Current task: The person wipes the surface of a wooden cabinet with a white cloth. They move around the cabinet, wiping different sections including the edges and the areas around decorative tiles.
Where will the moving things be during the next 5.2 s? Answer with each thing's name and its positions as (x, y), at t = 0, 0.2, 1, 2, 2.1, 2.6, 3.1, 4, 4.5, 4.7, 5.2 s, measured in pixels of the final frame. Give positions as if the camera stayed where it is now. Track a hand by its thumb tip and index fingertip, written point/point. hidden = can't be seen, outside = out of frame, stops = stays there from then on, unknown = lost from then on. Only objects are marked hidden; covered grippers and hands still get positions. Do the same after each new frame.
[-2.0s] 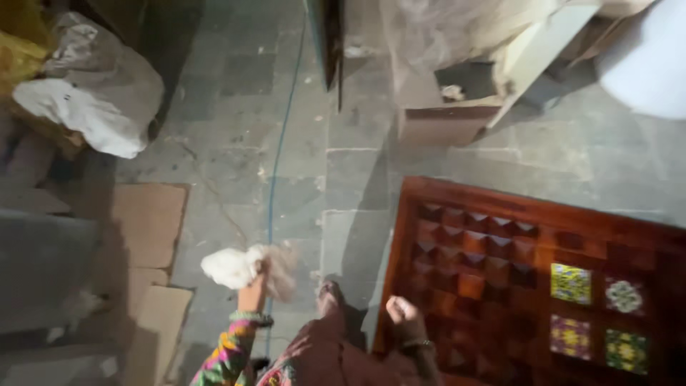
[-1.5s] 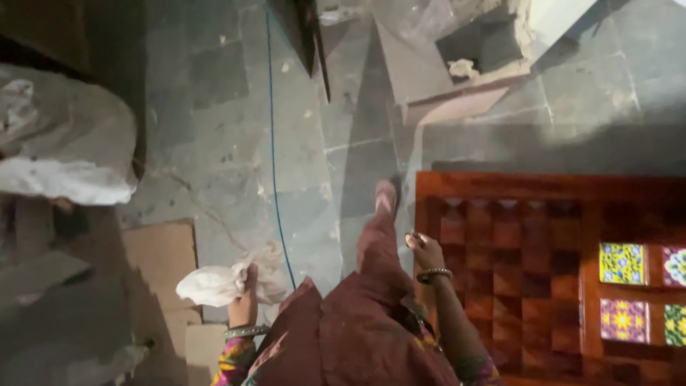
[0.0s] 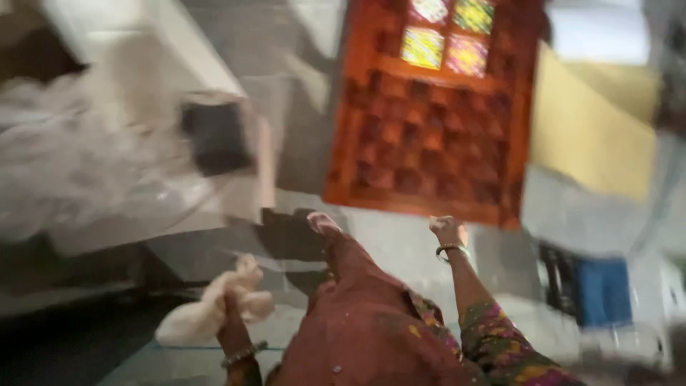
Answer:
large white cloth: (214, 306) (274, 260) (567, 196) outside outside outside outside outside outside outside outside
small white rag: (439, 223) (500, 342) (684, 363) outside outside outside outside outside outside outside outside
left hand: (225, 285)/(218, 281) (291, 244)/(282, 235) (588, 206)/(576, 199) outside outside outside outside outside outside outside outside
right hand: (429, 212)/(431, 212) (494, 320)/(496, 324) outside/(677, 356) outside outside outside outside outside outside outside outside

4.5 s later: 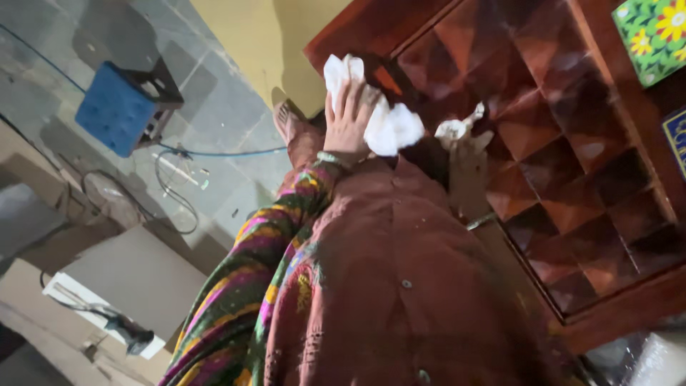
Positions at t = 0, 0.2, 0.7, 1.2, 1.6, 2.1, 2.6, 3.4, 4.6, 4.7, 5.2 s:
large white cloth: (371, 107) (366, 125) (362, 133) (360, 131) (352, 132) (352, 132) (351, 136) (354, 143) (346, 111) (350, 94) (343, 101)
small white rag: (459, 127) (442, 101) (472, 48) (468, 157) (464, 134) (538, 84) (531, 21) outside outside outside outside
left hand: (371, 126)/(372, 92) (361, 143)/(376, 112) (363, 146)/(377, 118) (358, 141)/(376, 118) (348, 146)/(367, 123) (350, 141)/(368, 121) (353, 143)/(369, 121) (348, 156)/(370, 130) (342, 119)/(358, 86) (340, 102)/(359, 66) (339, 104)/(353, 71)
right hand: (428, 177)/(455, 140) (424, 122)/(450, 82) (433, 83)/(459, 44) (443, 173)/(461, 152) (449, 150)/(451, 136) (537, 85)/(548, 79) (503, 31)/(514, 25) outside outside outside outside

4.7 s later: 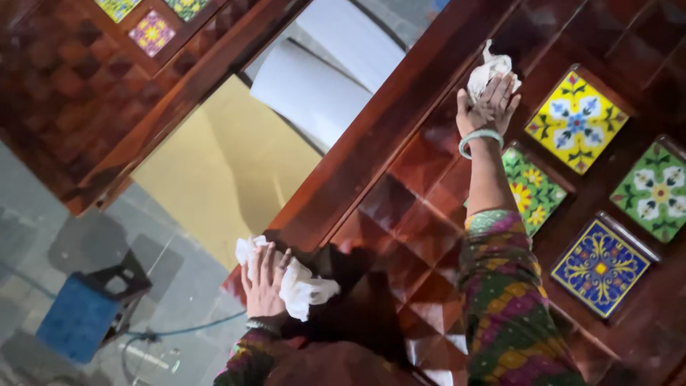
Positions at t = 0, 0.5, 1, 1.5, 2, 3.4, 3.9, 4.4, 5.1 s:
large white cloth: (285, 277) (279, 285) (296, 272) (231, 326) (196, 322) (229, 367) (340, 304) (347, 310) (349, 312)
small white rag: (492, 75) (440, 136) (426, 148) (336, 267) outside (525, 312) (466, 280) (478, 272) (461, 231)
left hand: (278, 284)/(288, 252) (277, 287)/(284, 257) (296, 277)/(298, 249) (218, 319)/(216, 303) (191, 331)/(193, 317) (228, 370)/(235, 353) (335, 310)/(341, 287) (341, 311)/(347, 289) (347, 315)/(348, 292)
right hand: (462, 86)/(502, 71) (427, 165)/(445, 136) (391, 185)/(416, 156) (335, 314)/(341, 284) (475, 385)/(504, 382) (491, 339)/(525, 322) (436, 324)/(456, 296) (422, 302)/(443, 277) (420, 261)/(447, 233)

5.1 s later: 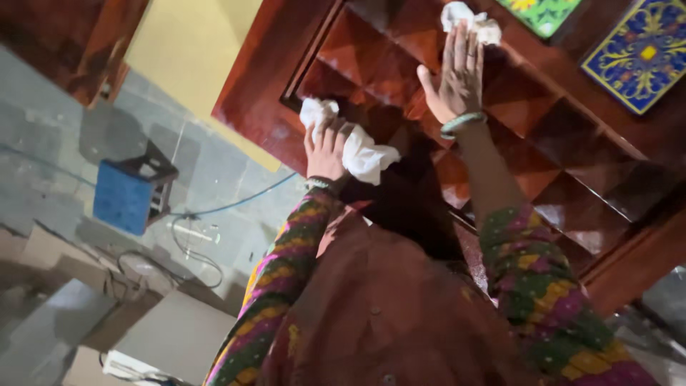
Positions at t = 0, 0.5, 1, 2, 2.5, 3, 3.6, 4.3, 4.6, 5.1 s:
large white cloth: (349, 143) (324, 210) (287, 227) (278, 236) (344, 239) (386, 175) (387, 179) (359, 208) (307, 294) (319, 282)
small white rag: (469, 24) (355, 44) (419, 154) (547, 246) (608, 198) (659, 178) (531, 80) (450, 176) (422, 194) (411, 179)
left hand: (348, 146)/(346, 122) (326, 209)/(312, 193) (281, 216)/(280, 209) (281, 229)/(277, 210) (351, 228)/(342, 209) (385, 179)/(383, 158) (384, 186)/(380, 163) (347, 201)/(337, 186) (298, 284)/(289, 270) (312, 283)/(301, 268)
right hand: (420, 72)/(454, 33) (338, 106)/(347, 60) (405, 202)/(411, 164) (498, 246)/(529, 236) (557, 201)/(598, 187) (590, 177)/(645, 172) (505, 132)/(521, 93) (424, 211)/(436, 183) (416, 207)/(415, 204) (396, 195)/(404, 170)

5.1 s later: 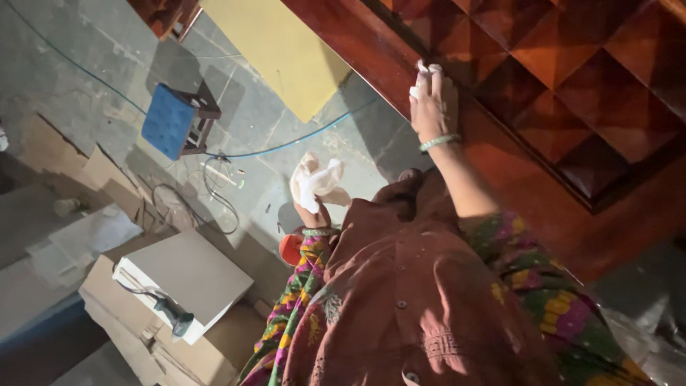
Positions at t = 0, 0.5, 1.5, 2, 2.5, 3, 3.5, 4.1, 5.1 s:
large white cloth: (317, 182) (325, 189) (306, 238) (300, 236) (256, 160) (253, 133) (234, 108) (293, 104) (519, 186)
small white rag: (427, 79) (475, 127) (377, 62) outside outside outside (341, 13) (577, 215) (572, 220)
left hand: (310, 178)/(302, 165) (317, 190)/(311, 179) (300, 243)/(291, 237) (294, 233)/(291, 224) (256, 165)/(245, 155) (255, 136)/(253, 125) (236, 112)/(236, 101) (296, 108)/(296, 101) (516, 202)/(534, 170)
right hand: (409, 98)/(420, 67) (437, 173)/(464, 124) (365, 117)/(369, 62) (267, 28)/outside outside outside (319, 74)/(332, 22) (518, 195)/(582, 202) (513, 244)/(557, 217)

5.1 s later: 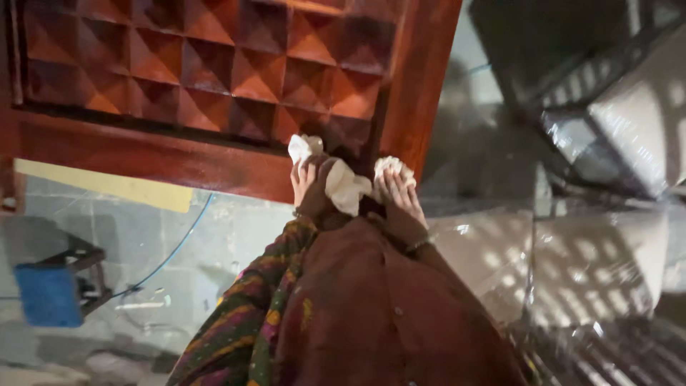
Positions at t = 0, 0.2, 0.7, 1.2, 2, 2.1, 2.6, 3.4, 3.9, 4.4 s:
large white cloth: (332, 175) (333, 175) (376, 189) (378, 181) (374, 185) (385, 165) (380, 158) (410, 228) (404, 252) (383, 216)
small white rag: (392, 172) (393, 167) (418, 47) (337, 91) outside outside outside (347, 43) (364, 62) (355, 76)
left hand: (341, 187)/(332, 157) (343, 184)/(333, 156) (374, 198)/(376, 177) (384, 183)/(372, 165) (384, 174)/(358, 178) (396, 161)/(371, 155) (389, 145)/(365, 151) (405, 224)/(392, 241) (401, 257)/(389, 270) (378, 213)/(363, 228)
right hand: (368, 215)/(381, 176) (373, 206)/(383, 168) (405, 95)/(406, 52) (353, 146)/(339, 110) (396, 65)/(366, 27) (408, 42)/(369, 7) (372, 3)/outside (390, 99)/(353, 63) (402, 80)/(378, 75) (394, 120)/(361, 93)

